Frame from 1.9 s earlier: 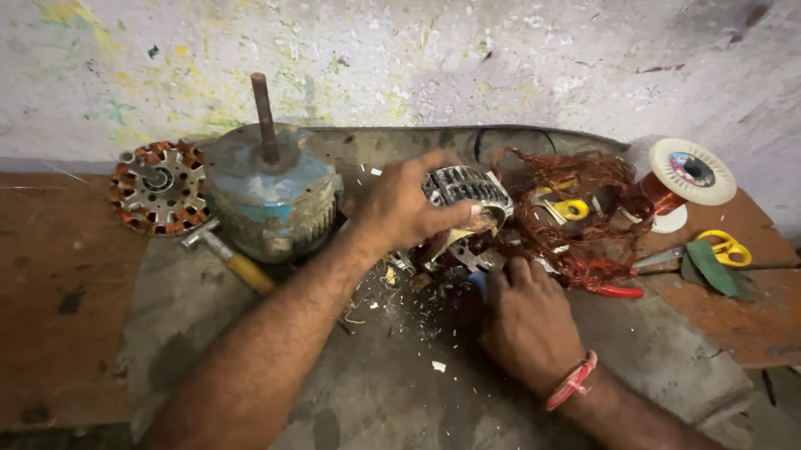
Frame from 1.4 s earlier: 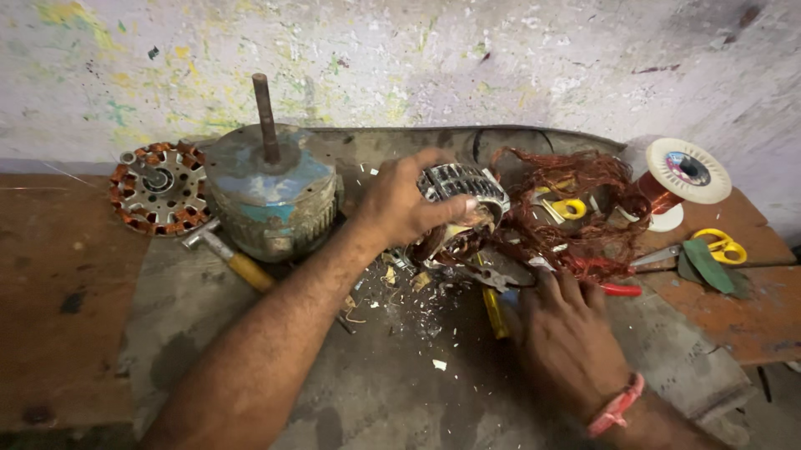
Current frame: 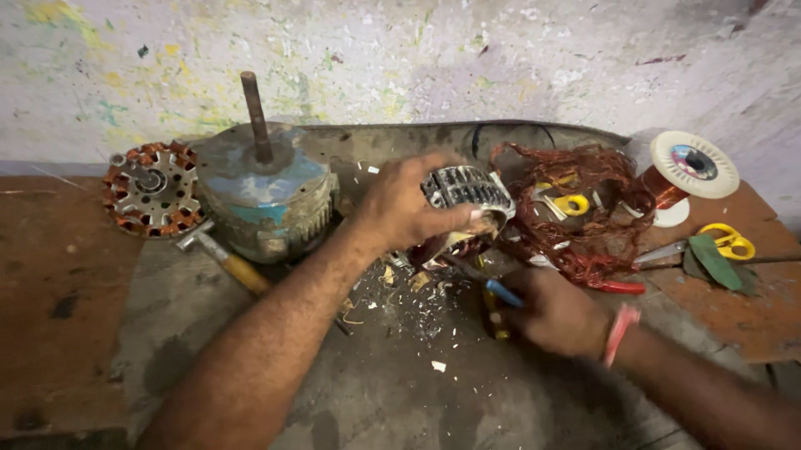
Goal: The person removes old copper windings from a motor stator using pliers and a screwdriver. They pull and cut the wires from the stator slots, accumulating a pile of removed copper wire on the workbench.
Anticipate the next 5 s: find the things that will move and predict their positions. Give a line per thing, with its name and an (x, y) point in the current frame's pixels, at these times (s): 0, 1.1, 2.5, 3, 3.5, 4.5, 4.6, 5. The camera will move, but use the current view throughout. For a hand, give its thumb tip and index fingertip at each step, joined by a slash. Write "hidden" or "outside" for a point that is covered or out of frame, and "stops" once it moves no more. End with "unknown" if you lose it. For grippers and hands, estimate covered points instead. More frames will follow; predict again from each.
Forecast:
motor stator with copper windings: (463, 212) (441, 203) (448, 205) (442, 206) (451, 202) stops
blue-handled long-nose pliers: (488, 283) (498, 278) (454, 288) (457, 265) (471, 241) (464, 263) (454, 261) (469, 254)
left hand: (475, 218)/(466, 164) (443, 175)/(427, 151) (451, 185)/(436, 155) (451, 187)/(442, 156) (462, 202)/(449, 151) (463, 194)/(445, 158) (468, 193)/(444, 149) (467, 195)/(448, 154)
right hand: (494, 320)/(498, 309) (500, 309)/(500, 309) (447, 334)/(463, 322) (475, 300)/(461, 291) (486, 285)/(489, 280) (478, 299)/(485, 270) (473, 296)/(478, 271) (490, 260)/(471, 265)

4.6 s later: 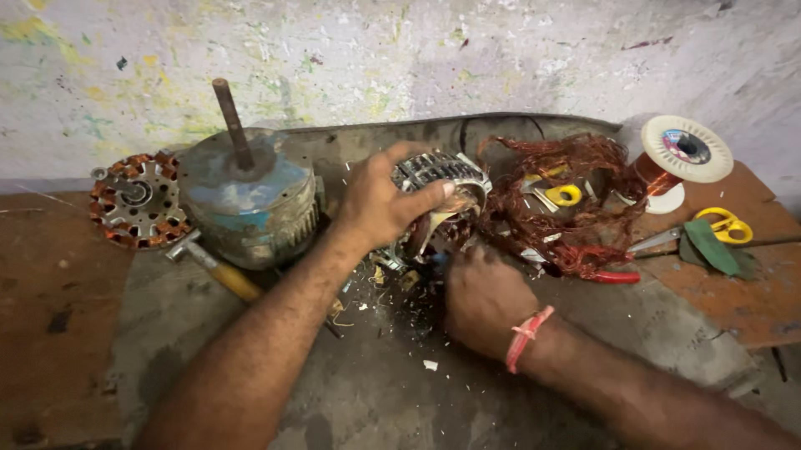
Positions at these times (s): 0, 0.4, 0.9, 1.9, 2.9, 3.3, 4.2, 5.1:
motor stator with copper windings: (438, 204) (439, 203) (437, 203) (438, 204) (440, 207) (424, 214) (481, 228) (444, 199)
blue-handled long-nose pliers: (442, 259) (455, 251) (456, 249) (450, 262) (555, 270) (553, 266) (568, 258) (538, 288)
left hand: (450, 190)/(426, 146) (448, 191)/(430, 151) (441, 186)/(428, 152) (441, 200)/(430, 159) (439, 192)/(459, 158) (470, 164)/(449, 163) (528, 248)/(528, 189) (472, 201)/(422, 134)
right hand: (462, 293)/(466, 267) (476, 257)/(458, 262) (471, 280)/(482, 269) (457, 273)/(450, 284) (549, 297)/(531, 300) (546, 294)/(529, 295) (568, 292)/(543, 287) (557, 332)/(516, 315)

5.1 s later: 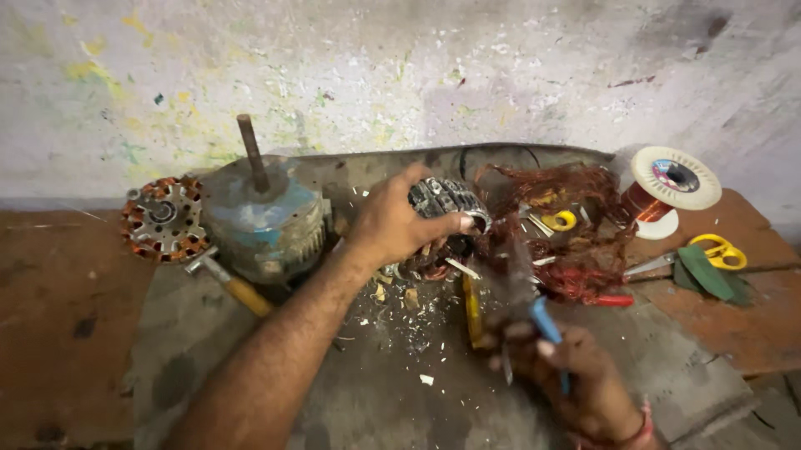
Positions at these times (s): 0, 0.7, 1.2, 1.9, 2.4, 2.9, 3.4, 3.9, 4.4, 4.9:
blue-handled long-nose pliers: (531, 306) (466, 299) (465, 295) (438, 324) (473, 323) (470, 296) (463, 307) (455, 300) (519, 305) (505, 278)
left hand: (467, 224)/(423, 163) (467, 228)/(415, 168) (460, 227)/(429, 182) (465, 226)/(422, 171) (467, 226)/(420, 169) (469, 227)/(423, 168) (467, 231)/(437, 172) (466, 228)/(435, 174) (468, 230)/(435, 174) (474, 223)/(425, 170)
right hand: (548, 347)/(510, 332) (487, 317)/(445, 317) (468, 349)/(470, 333) (452, 378)/(432, 363) (504, 356)/(460, 347) (471, 325)/(457, 323) (471, 357)/(477, 330) (447, 352)/(447, 332) (523, 358)/(525, 321) (523, 312)/(534, 279)

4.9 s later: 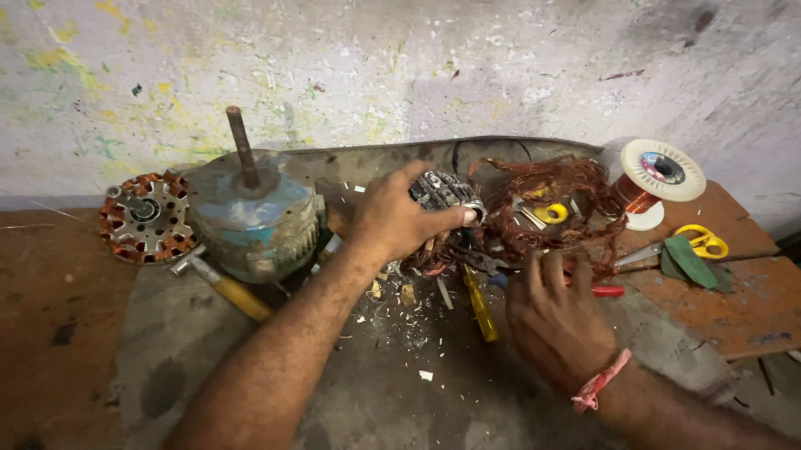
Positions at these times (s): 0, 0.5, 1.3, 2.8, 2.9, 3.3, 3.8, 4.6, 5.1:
blue-handled long-nose pliers: (499, 275) (499, 258) (470, 269) (456, 268) (456, 267) (461, 270) (479, 273) (473, 280) (463, 298)
left hand: (469, 220)/(418, 165) (465, 226)/(430, 170) (460, 230)/(429, 169) (447, 232)/(425, 172) (452, 232)/(427, 167) stops
right hand: (518, 309)/(528, 275) (550, 280)/(530, 267) (489, 308)/(478, 280) (480, 307)/(476, 270) (477, 312)/(477, 275) (471, 304)/(474, 281) (506, 288)/(483, 309) (503, 325)/(490, 284) (481, 353)/(475, 318)

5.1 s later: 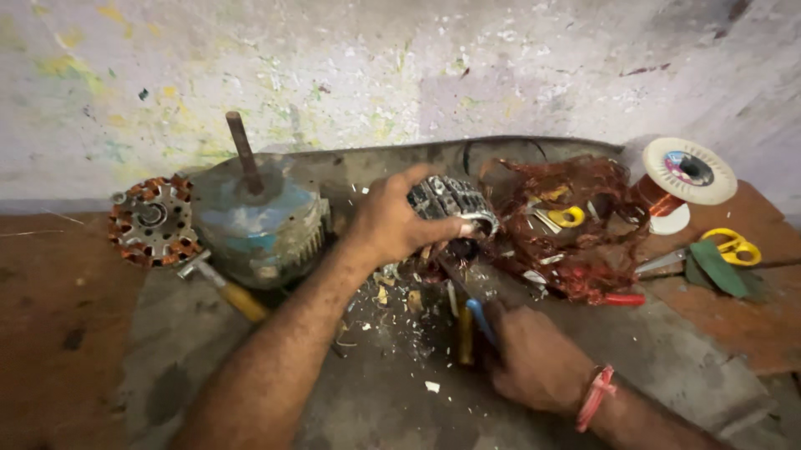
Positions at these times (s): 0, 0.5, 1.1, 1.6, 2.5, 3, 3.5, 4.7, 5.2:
blue-handled long-nose pliers: (472, 301) (512, 312) (533, 298) stops
left hand: (466, 233)/(433, 166) (467, 233)/(427, 168) (468, 229)/(427, 168) (466, 230)/(435, 170) (466, 230)/(435, 170) (461, 228)/(434, 172) (462, 230)/(434, 172) (462, 235)/(436, 172) (449, 228)/(429, 170)
right hand: (490, 358)/(485, 322) (523, 353)/(526, 327) (528, 331)/(548, 310) (435, 305)/(446, 261) (428, 281)/(424, 259) (427, 281)/(413, 249) (449, 280)/(452, 261) (445, 259)/(455, 252) (446, 279)/(443, 267)

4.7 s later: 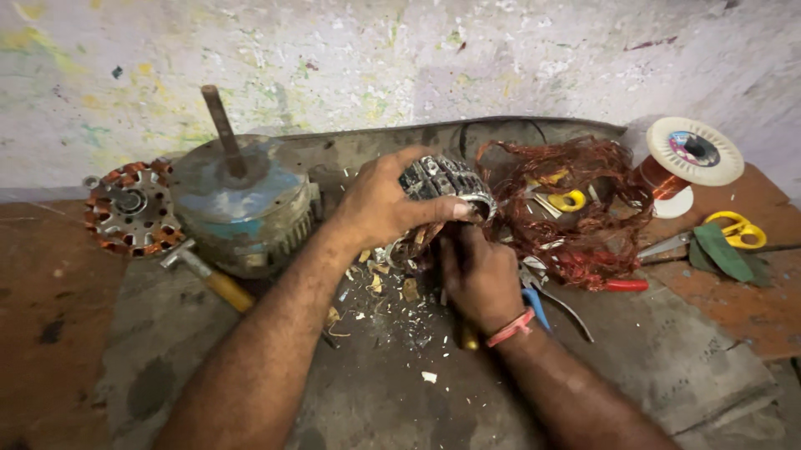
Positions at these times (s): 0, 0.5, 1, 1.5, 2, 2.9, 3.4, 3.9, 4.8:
left hand: (461, 217)/(434, 150) (448, 210)/(426, 148) (438, 214)/(424, 152) (432, 214)/(427, 150) (433, 211)/(420, 159) (438, 217)/(434, 163) (425, 203)/(412, 159) (414, 208)/(420, 157) (418, 207)/(422, 171)
right hand: (444, 243)/(455, 235) (445, 264)/(442, 251) (446, 273)/(442, 256) (434, 270)/(450, 254) (426, 302)/(423, 258) (444, 262)/(460, 257) (445, 266)/(445, 251) (452, 244)/(466, 227) (451, 237)/(498, 172)

